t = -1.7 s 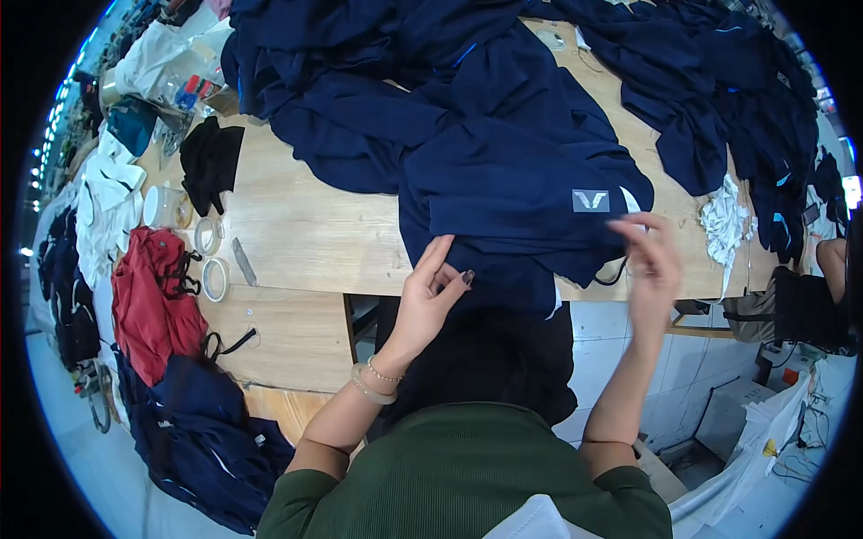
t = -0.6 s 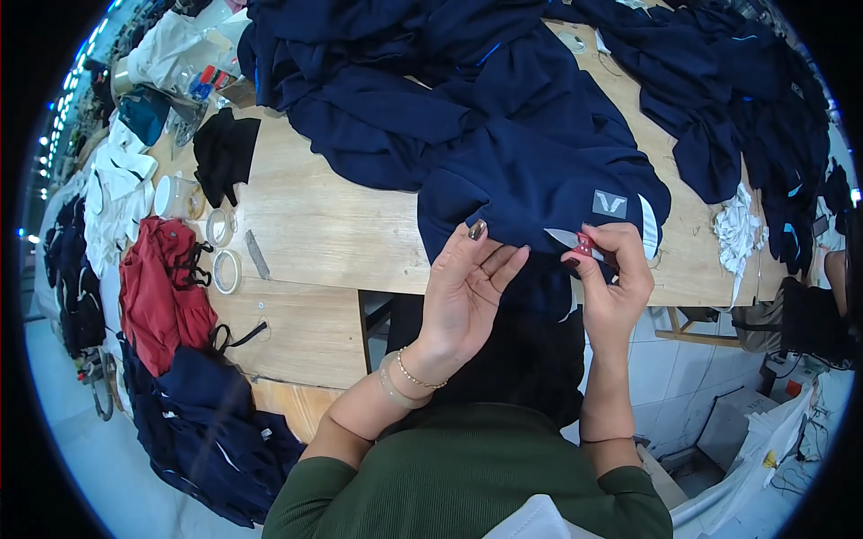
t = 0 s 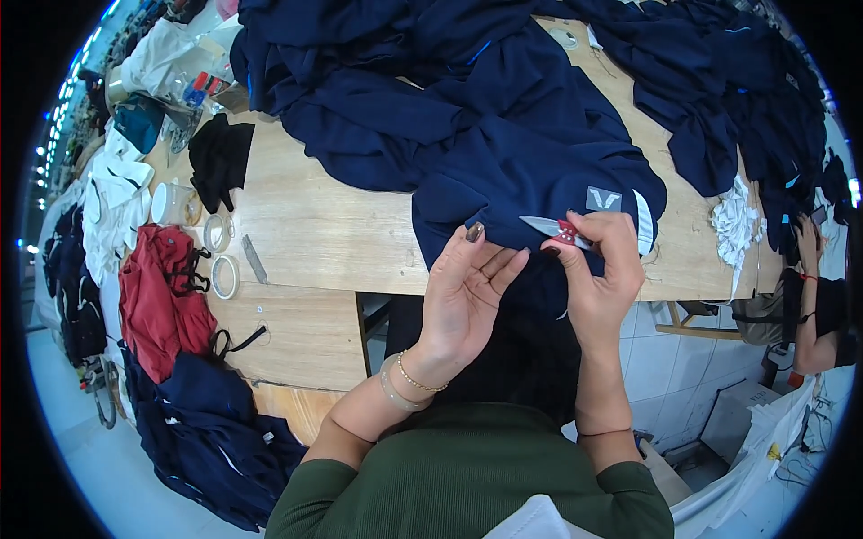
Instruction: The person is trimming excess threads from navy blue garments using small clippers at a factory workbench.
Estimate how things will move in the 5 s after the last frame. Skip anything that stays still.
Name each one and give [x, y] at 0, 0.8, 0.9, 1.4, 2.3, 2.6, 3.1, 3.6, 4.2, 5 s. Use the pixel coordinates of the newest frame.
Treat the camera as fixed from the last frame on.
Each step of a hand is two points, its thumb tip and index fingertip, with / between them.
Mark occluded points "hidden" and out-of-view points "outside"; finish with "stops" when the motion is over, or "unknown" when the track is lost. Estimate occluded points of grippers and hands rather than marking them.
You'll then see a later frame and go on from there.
red-handled thread clippers: [565, 232] [564, 236] [581, 229] [564, 205] [553, 207] [553, 204] [561, 206] stops
left hand: [469, 233]/[485, 225] [473, 230]/[487, 222] [463, 231]/[474, 221] [471, 219]/[471, 201] [481, 217]/[478, 201] [483, 219]/[481, 200] [491, 224]/[486, 205] unknown
right hand: [547, 241]/[568, 221] [543, 244]/[573, 227] [559, 240]/[585, 219] [557, 225]/[565, 188] [547, 228]/[553, 189] [541, 230]/[546, 189] [553, 226]/[561, 191] [552, 228]/[558, 191] [545, 228]/[552, 190] [546, 220]/[547, 187]

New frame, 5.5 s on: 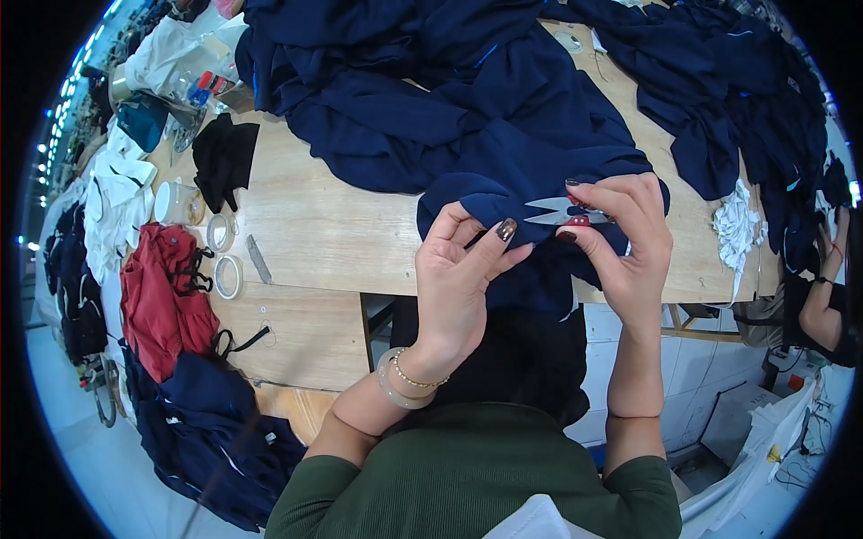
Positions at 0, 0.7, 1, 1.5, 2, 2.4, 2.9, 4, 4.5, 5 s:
navy blue pants with white stripes: [533, 191] [533, 191] [531, 191] [535, 193] [533, 194] [536, 194] [539, 195] [546, 205] stops
red-handled thread clippers: [574, 212] [566, 216] [579, 206] [583, 230] [600, 223] [571, 223] [592, 227] [564, 174] [611, 210] [587, 213]
left hand: [498, 228]/[491, 199] [496, 230]/[491, 204] [498, 231]/[493, 204] [500, 229]/[497, 207] [497, 230]/[493, 202] [500, 230]/[497, 204] [458, 213]/[499, 191] [494, 212]/[513, 203] [496, 222]/[514, 211] [489, 212]/[513, 203]
right hand: [566, 229]/[576, 192] [557, 234]/[568, 194] [559, 229]/[572, 186] [543, 218]/[543, 203] [579, 234]/[604, 212] [550, 237]/[580, 215] [537, 246]/[575, 195] [538, 179]/[535, 168] [557, 200]/[560, 189] [565, 224]/[591, 213]

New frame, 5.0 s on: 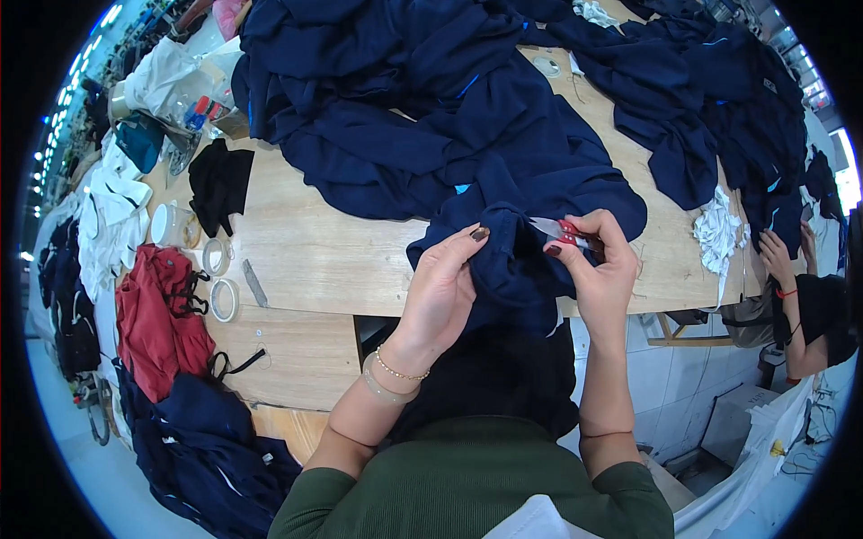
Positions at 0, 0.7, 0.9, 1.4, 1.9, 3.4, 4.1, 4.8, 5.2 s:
navy blue pants with white stripes: [522, 226] [521, 219] [521, 217] [523, 218] [507, 238] [669, 294] [492, 231] [495, 251] [489, 207]
red-handled thread clippers: [566, 232] [549, 236] [544, 236] [547, 234] [630, 268] hidden [659, 260] [744, 246] [638, 181]
left hand: [474, 234]/[497, 225] [469, 234]/[496, 225] [479, 235]/[499, 233] [480, 238]/[501, 233] [348, 223]/[358, 214] unknown
right hand: [546, 243]/[570, 231] [530, 252]/[558, 230] [526, 249]/[554, 230] [528, 249]/[556, 230] [613, 255]/[612, 261] unknown

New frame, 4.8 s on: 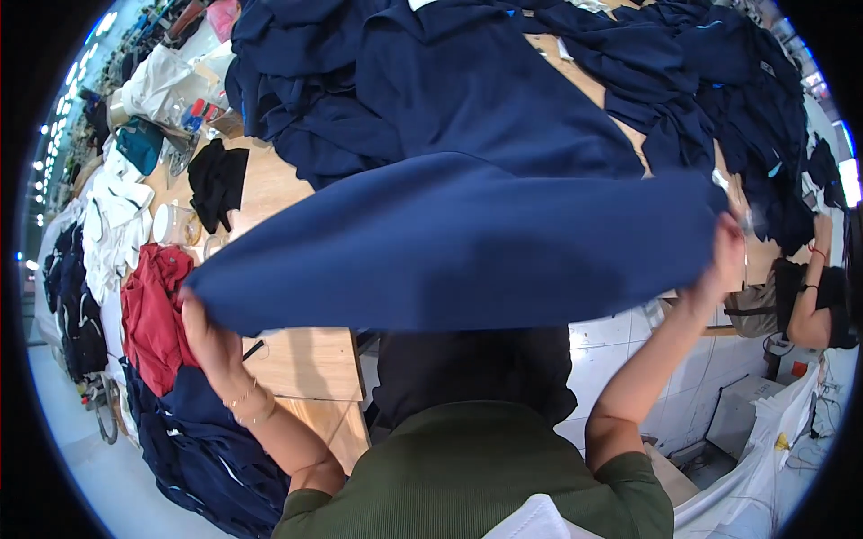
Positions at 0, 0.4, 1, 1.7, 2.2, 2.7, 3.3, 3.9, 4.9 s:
navy blue pants with white stripes: [465, 236] [473, 194] [483, 177] [499, 175] [496, 179] [493, 179] [490, 182] stops
red-handled thread clippers: [739, 226] [626, 163] [621, 172] [631, 192] [601, 231] [608, 228] [643, 214] [619, 228] [606, 219]
left hand: [190, 290]/[205, 268] [294, 203]/[301, 196] [589, 203]/[592, 181] [562, 166]/[561, 173] [581, 178]/[570, 182] [575, 180]/[571, 185] [574, 211]/[581, 203] [568, 204]/[570, 180] [576, 197]/[574, 171]
right hand: [717, 222]/[721, 204] [604, 158]/[606, 160] [601, 169]/[600, 166] [630, 192]/[629, 188] [595, 233]/[604, 226] [602, 228]/[611, 221] [640, 217]/[643, 209] [611, 229]/[620, 221] [598, 227]/[613, 217]

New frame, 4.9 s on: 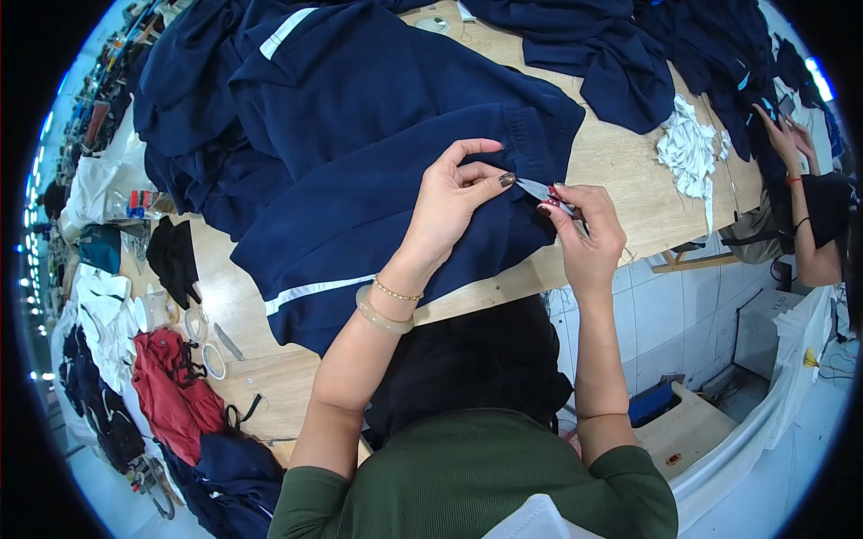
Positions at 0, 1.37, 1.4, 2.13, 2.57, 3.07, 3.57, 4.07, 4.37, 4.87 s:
navy blue pants with white stripes: [401, 195] [396, 210] [396, 210] [417, 206] [412, 202] [415, 198] [392, 214] [369, 218] [372, 221] [410, 193]
red-handled thread clippers: [552, 195] [514, 157] [521, 157] [579, 222] [669, 211] [644, 193] [712, 215] [403, 238] [326, 260] [642, 103]
left hand: [508, 180]/[501, 149] [427, 224]/[409, 177] [424, 228]/[404, 181] [266, 309]/[266, 300] [268, 308]/[269, 300] [272, 304]/[275, 307] [254, 307]/[268, 298] [279, 323]/[244, 275] [313, 316]/[261, 250] [331, 279]/[320, 261]
right hand: [544, 206]/[559, 192] [530, 152]/[505, 150] [533, 151]/[507, 148] [569, 220]/[564, 209] [645, 194]/[642, 193] [626, 182]/[624, 177] [697, 195]/[687, 172] [391, 237]/[365, 223] [304, 280]/[289, 257] [593, 82]/[593, 89]

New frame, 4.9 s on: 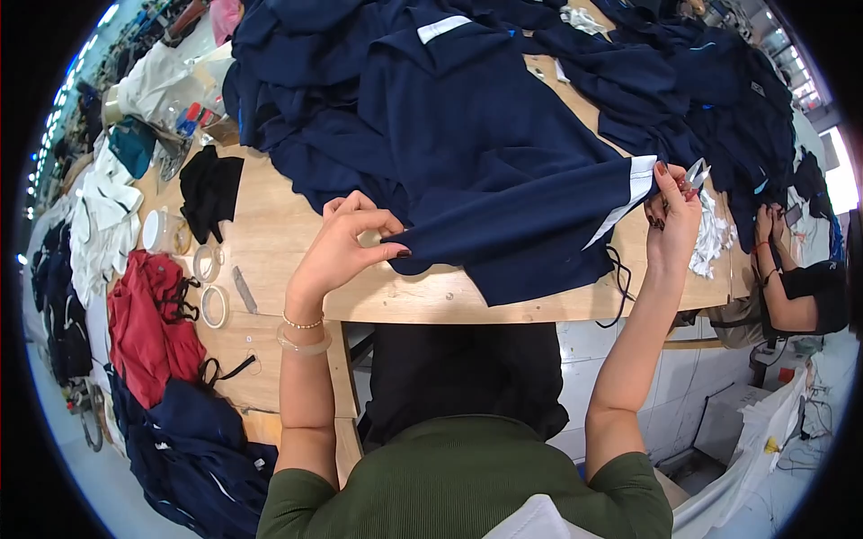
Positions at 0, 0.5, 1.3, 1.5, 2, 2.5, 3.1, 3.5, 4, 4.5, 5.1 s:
navy blue pants with white stripes: [512, 202] [505, 203] [515, 192] [503, 186] [507, 193] [505, 198] [506, 198] [506, 198] [505, 198] [500, 197] [505, 204]
red-handled thread clippers: [688, 187] [615, 244] [461, 237] [481, 237] [555, 248] [574, 246] [562, 258] [542, 252] [539, 251] [568, 252] [563, 229]
left hand: [403, 256]/[397, 236] [409, 263]/[415, 240] [381, 225]/[399, 215] [361, 220]/[375, 209] [377, 213]/[390, 206] [441, 211]/[454, 216] [462, 223]/[480, 223] [464, 225]/[483, 224] [460, 228]/[482, 223] [450, 231]/[476, 219] [477, 237]/[480, 222]
right hand: [659, 164]/[657, 169] [610, 247]/[601, 238] [459, 232]/[464, 222] [472, 232]/[476, 215] [529, 237]/[524, 223] [556, 247]/[563, 232] [543, 265]/[561, 251] [528, 260]/[547, 240] [526, 263]/[546, 241] [521, 259]/[549, 222] [528, 223]/[525, 231]

